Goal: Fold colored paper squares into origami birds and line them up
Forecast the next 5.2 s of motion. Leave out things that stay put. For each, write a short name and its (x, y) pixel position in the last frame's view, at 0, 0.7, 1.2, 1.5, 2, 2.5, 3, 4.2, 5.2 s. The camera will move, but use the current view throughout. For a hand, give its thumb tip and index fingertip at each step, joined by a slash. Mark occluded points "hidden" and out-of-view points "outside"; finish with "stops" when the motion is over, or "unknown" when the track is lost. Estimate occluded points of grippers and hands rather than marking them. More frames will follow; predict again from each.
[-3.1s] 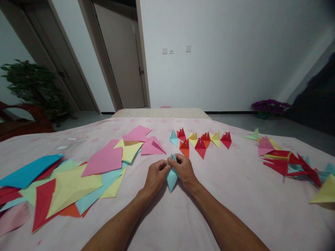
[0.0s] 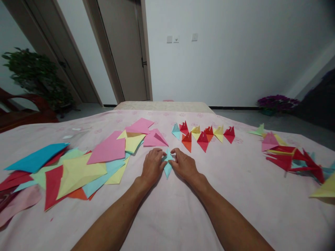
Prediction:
light blue origami bird: (167, 165) (168, 165) (167, 164) (167, 164) (167, 164) (167, 165) (168, 165) (168, 152) (171, 170)
left hand: (166, 162)/(167, 156) (163, 166)/(169, 161) (163, 164)/(167, 161) (163, 160)/(165, 160) (165, 157)/(162, 159) (166, 159)/(171, 153) (166, 160)/(171, 152) (161, 155)/(158, 152) (167, 166)/(169, 166)
right hand: (171, 160)/(171, 154) (174, 163)/(168, 161) (174, 162)/(171, 161) (172, 164)/(172, 162) (173, 157)/(174, 159) (173, 159)/(174, 158) (172, 159)/(170, 158) (184, 156)/(178, 150) (179, 167)/(173, 164)

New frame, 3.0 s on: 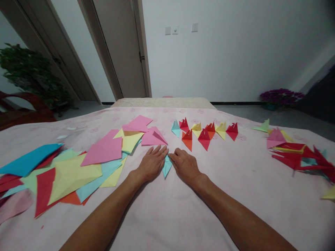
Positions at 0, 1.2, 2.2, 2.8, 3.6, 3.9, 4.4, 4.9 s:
light blue origami bird: (167, 165) (167, 152) (170, 171) (169, 162) (170, 163) (170, 164) (169, 163) (168, 172)
left hand: (165, 160)/(170, 151) (159, 155)/(156, 152) (166, 167)/(168, 166) (165, 168)/(165, 170) (166, 165)/(171, 158) (165, 166)/(171, 158) (163, 159)/(167, 150) (169, 171)/(169, 160)
right hand: (172, 158)/(170, 158) (184, 155)/(178, 149) (178, 167)/(172, 165) (175, 167)/(176, 169) (174, 163)/(174, 162) (174, 163)/(172, 163) (176, 158)/(173, 159) (175, 164)/(173, 162)

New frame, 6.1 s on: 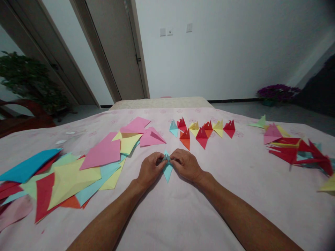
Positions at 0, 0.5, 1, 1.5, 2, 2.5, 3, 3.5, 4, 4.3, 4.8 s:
left hand: (167, 161)/(165, 161) (171, 176)/(169, 152) (164, 179)/(157, 156) (160, 176)/(154, 160) (156, 159)/(159, 157) (163, 161)/(163, 161) (162, 161)/(163, 162) (163, 161)/(161, 164) (163, 160)/(163, 161) (162, 157)/(162, 161) (161, 156)/(161, 161)
right hand: (171, 161)/(170, 161) (171, 166)/(168, 153) (169, 167)/(170, 155) (170, 167)/(168, 153) (164, 158)/(164, 154) (166, 157)/(165, 152) (166, 156)/(167, 157) (167, 157)/(167, 157) (166, 157)/(166, 158) (166, 158)/(165, 160) (166, 159)/(164, 161)

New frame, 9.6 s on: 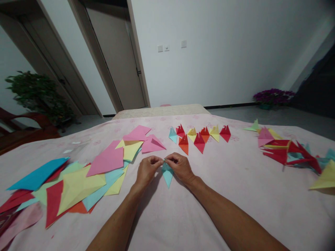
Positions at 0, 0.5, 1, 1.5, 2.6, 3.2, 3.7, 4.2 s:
right hand: (166, 161)/(165, 161) (166, 161)/(165, 162) (166, 160)/(165, 161) (167, 160)/(165, 161) (168, 165)/(165, 159) (171, 167)/(166, 157) (173, 170)/(167, 156) (172, 168)/(171, 167)

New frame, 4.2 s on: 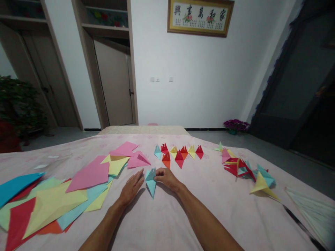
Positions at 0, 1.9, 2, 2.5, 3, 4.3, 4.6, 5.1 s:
light blue origami bird: (151, 182) (190, 162) (191, 162) (194, 164) (195, 162) hidden (191, 160) (191, 160)
left hand: (143, 178)/(145, 170) (145, 185)/(146, 176) (145, 185)/(146, 176) (145, 185)/(146, 176) (145, 184)/(146, 176) (144, 184)/(146, 176) (144, 184)/(145, 177) (133, 195)/(137, 187)
right hand: (155, 179)/(154, 178) (196, 163)/(194, 162) stops

